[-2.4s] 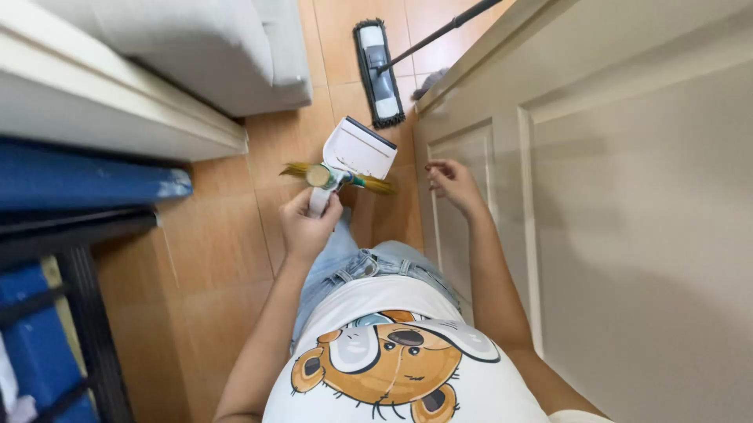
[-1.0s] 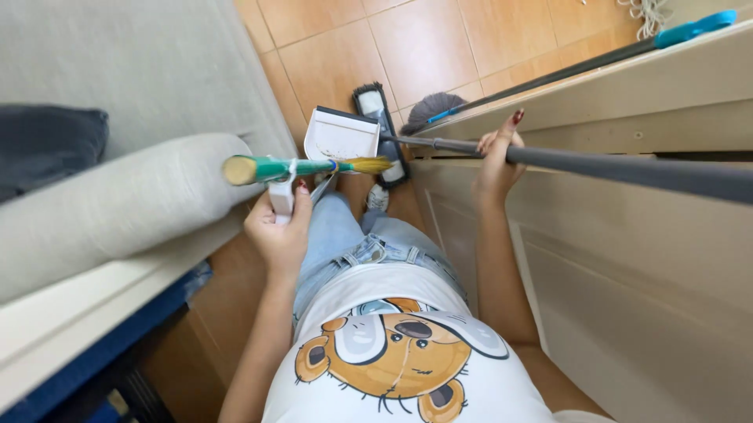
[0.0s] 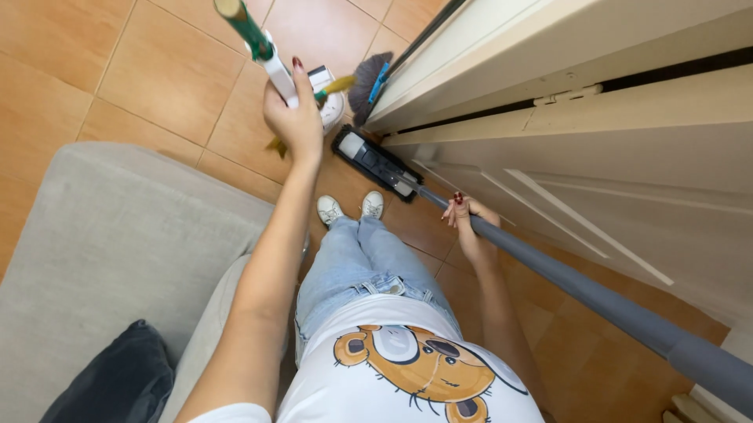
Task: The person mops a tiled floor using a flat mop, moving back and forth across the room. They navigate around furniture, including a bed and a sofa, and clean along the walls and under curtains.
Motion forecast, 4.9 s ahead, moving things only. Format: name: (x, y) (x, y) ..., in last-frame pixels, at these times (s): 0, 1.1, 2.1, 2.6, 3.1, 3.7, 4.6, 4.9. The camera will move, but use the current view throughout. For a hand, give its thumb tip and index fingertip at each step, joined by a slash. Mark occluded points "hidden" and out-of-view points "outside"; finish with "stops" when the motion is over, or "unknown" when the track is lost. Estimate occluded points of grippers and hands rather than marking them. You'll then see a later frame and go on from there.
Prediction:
flat mop with grey handle: (376, 163) (394, 133) (399, 184) (422, 233) (492, 356) outside (480, 375) (534, 419)
green-handled straw broom and white dustpan set: (300, 89) (340, 59) (338, 74) (330, 108) stops
left hand: (299, 67)/(301, 77) (374, 20)/(379, 37) (374, 104)/(359, 94) (373, 159)/(357, 138) (415, 217)/(401, 192) (527, 334)/(522, 296) (514, 367)/(508, 359) (580, 411)/(572, 399)
right hand: (458, 199)/(451, 219) (445, 194)/(443, 210) (477, 196)/(466, 205) (478, 231)/(466, 241) (555, 300)/(536, 316) (619, 397)/(594, 376) outside outside

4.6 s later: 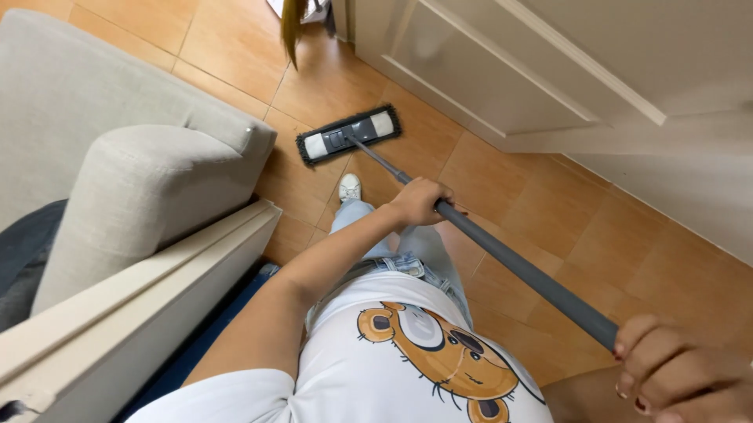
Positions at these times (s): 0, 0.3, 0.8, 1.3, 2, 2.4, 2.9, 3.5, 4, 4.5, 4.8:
flat mop with grey handle: (348, 135) (400, 173) (436, 189) (391, 133) (568, 220) (523, 188) (440, 135) (588, 235) (570, 253) (453, 258) (424, 265)
left hand: (452, 216)/(446, 208) (524, 251)/(516, 240) (558, 244)/(537, 252) (488, 179)/(475, 192) (680, 227)/(665, 230) (634, 212)/(620, 217) (520, 120)/(516, 128) (700, 185)/(702, 185) (692, 199)/(692, 193) (522, 194)/(523, 194) (504, 191)/(507, 191)
right hand: (674, 416)/(671, 414) outside (732, 410)/(707, 396) (610, 301)/(596, 293) outside outside (735, 164)/(699, 175) outside outside (708, 272)/(697, 271) (682, 274)/(684, 274)

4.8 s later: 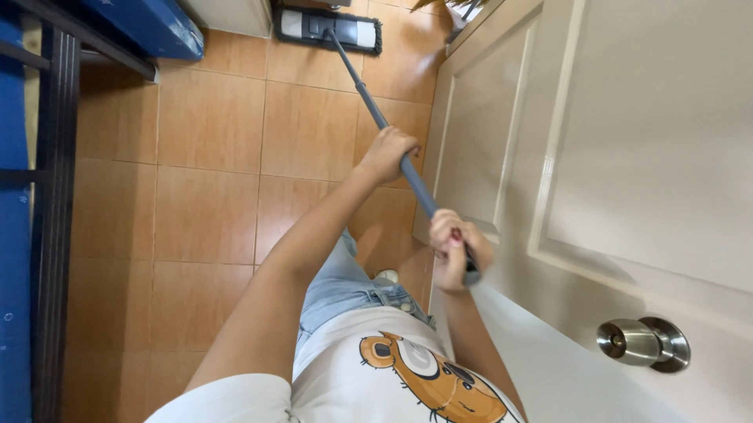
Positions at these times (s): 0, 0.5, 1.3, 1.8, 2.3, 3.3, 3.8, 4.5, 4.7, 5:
flat mop with grey handle: (328, 29) (319, 3) (323, 3) (330, 34) (339, 227) (223, 81) (259, 159) (274, 279) (218, 247) (120, 192)
left hand: (410, 155)/(413, 155) (390, 150)/(391, 150) (411, 141)/(413, 144) (409, 155)/(410, 157) (450, 302)/(454, 302) (351, 167)/(353, 168) (385, 212)/(387, 210) (425, 322)/(429, 315) (365, 289)/(370, 282) (265, 222)/(266, 221)
right hand: (451, 237)/(449, 246) (403, 230)/(398, 228) (451, 209)/(444, 222) (448, 236)/(447, 254) outside (384, 256)/(391, 266) (448, 330)/(450, 341) outside (447, 406)/(441, 408) (286, 341)/(289, 344)

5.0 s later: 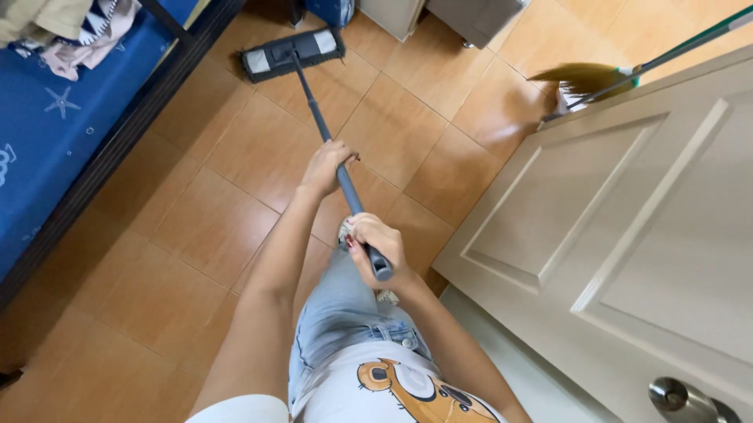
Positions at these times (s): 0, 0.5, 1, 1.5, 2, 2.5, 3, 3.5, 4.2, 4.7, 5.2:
flat mop with grey handle: (292, 54) (289, 55) (233, 0) (250, 52) (341, 200) (314, 137) (288, 70) (376, 194) (404, 180) (389, 52) (404, 39)
left hand: (353, 159)/(354, 159) (394, 185)/(396, 182) (333, 139)/(334, 139) (364, 174)/(367, 172) (478, 323)/(477, 321) (404, 256)/(407, 255) (357, 193)/(358, 192) (461, 307)/(462, 303) (478, 337)/(479, 335) (412, 182)/(413, 182) (428, 182)/(432, 180)
right hand: (358, 240)/(361, 243) (425, 275)/(440, 285) (342, 200)/(346, 203) (399, 246)/(398, 265) outside (470, 350)/(462, 358) (375, 281)/(377, 286) outside outside (418, 257)/(418, 267) (430, 246)/(430, 254)

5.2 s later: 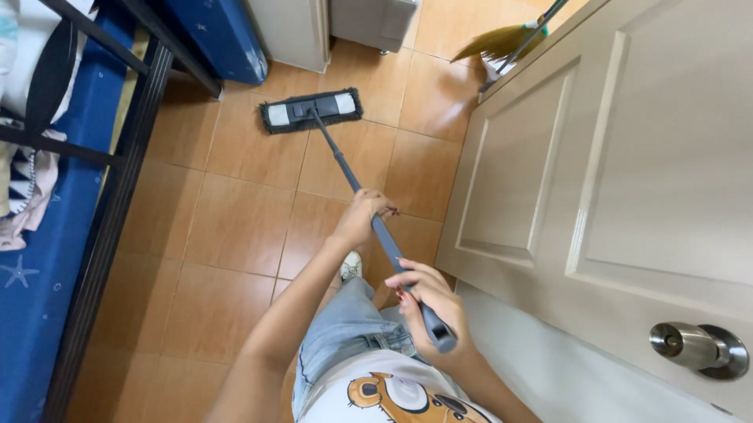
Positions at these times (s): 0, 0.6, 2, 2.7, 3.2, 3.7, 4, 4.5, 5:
flat mop with grey handle: (311, 110) (315, 106) (428, 272) (431, 121) (458, 211) (460, 182) (473, 143) (451, 218) (416, 332)
left hand: (390, 215)/(393, 211) (371, 209)/(375, 205) (470, 400)/(490, 402) (397, 226)/(413, 217) (492, 350)/(499, 350) (467, 337)/(478, 338) (439, 245)/(445, 244) (462, 320)/(469, 319) outside
right hand: (406, 297)/(408, 306) (384, 296)/(391, 304) outside (404, 323)/(410, 325) outside outside (435, 332)/(434, 337) outside outside

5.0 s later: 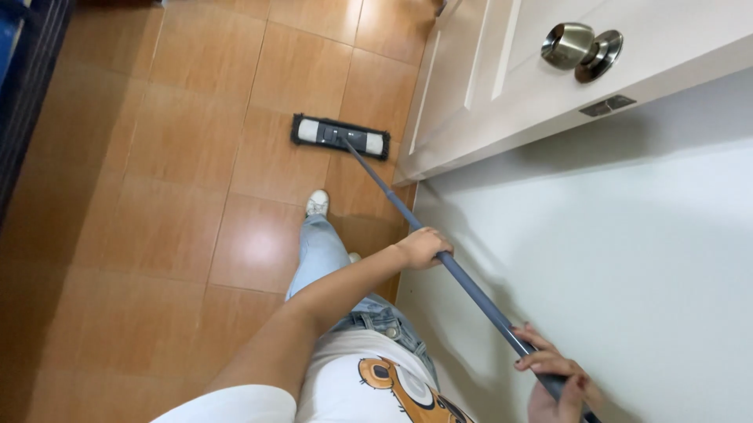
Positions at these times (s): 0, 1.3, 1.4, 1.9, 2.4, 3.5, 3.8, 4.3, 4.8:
flat mop with grey handle: (340, 137) (19, 73) (33, 80) (240, 163) (289, 186) (53, 119) (57, 129) (240, 210) (299, 209)
left hand: (444, 266)/(446, 261) (188, 165)/(190, 165) (207, 173)/(207, 174) (410, 241)/(397, 238) (453, 258)/(449, 259) (249, 195)/(253, 192) (234, 206)/(237, 208) (406, 247)/(414, 236) (452, 274)/(454, 273)
right hand: (579, 378)/(530, 369) (154, 204)/(176, 211) (185, 222)/(202, 227) (527, 307)/(537, 332) (652, 335)/(611, 349) (271, 235)/(270, 247) (243, 278)/(258, 283) (531, 307)/(533, 340) (639, 361)/(613, 372)

